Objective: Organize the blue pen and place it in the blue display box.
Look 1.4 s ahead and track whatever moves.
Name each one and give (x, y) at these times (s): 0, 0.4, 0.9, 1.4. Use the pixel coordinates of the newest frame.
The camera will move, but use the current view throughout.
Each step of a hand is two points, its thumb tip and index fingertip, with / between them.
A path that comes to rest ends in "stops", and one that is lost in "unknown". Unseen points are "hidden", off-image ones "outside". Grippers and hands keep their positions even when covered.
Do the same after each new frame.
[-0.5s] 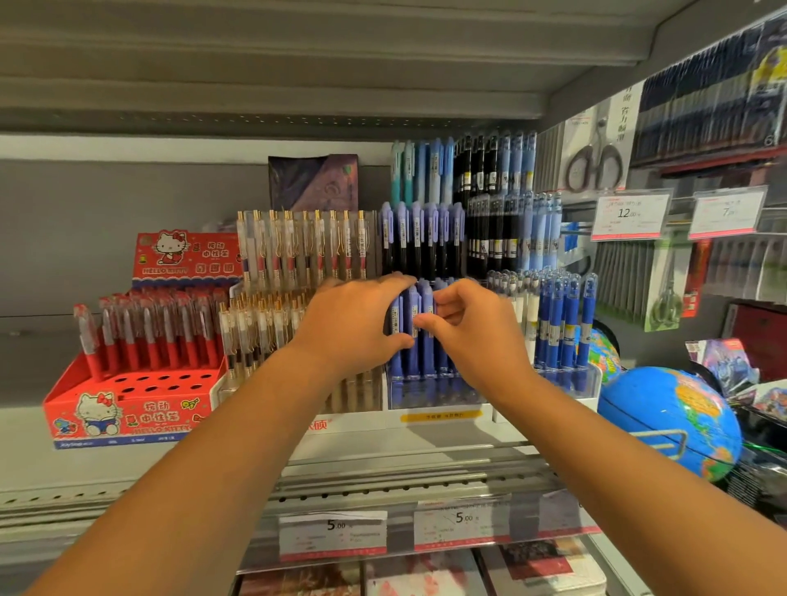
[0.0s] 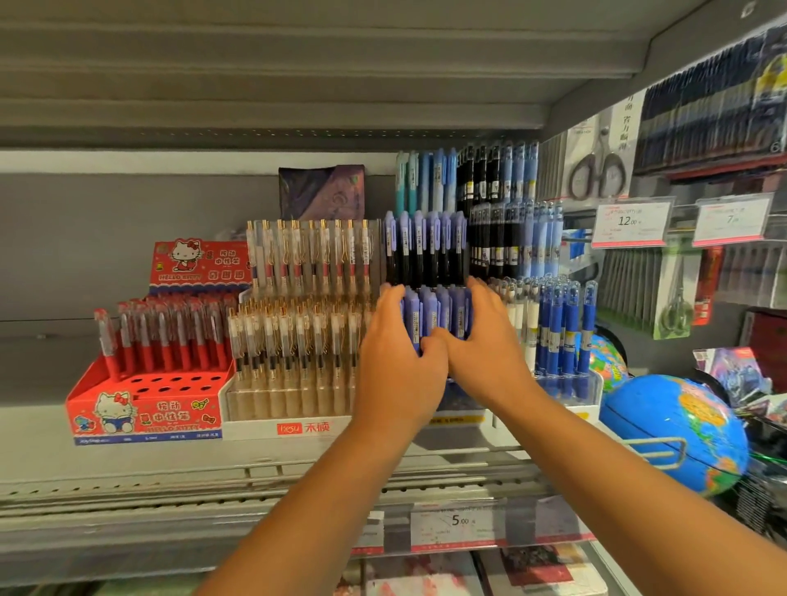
left hand: (434, 327)/(405, 280) (394, 329)/(396, 291) (264, 353)/(277, 322) (101, 383)/(82, 385)
right hand: (432, 328)/(469, 273) (410, 331)/(432, 259) (340, 368)/(354, 311) (203, 398)/(189, 375)

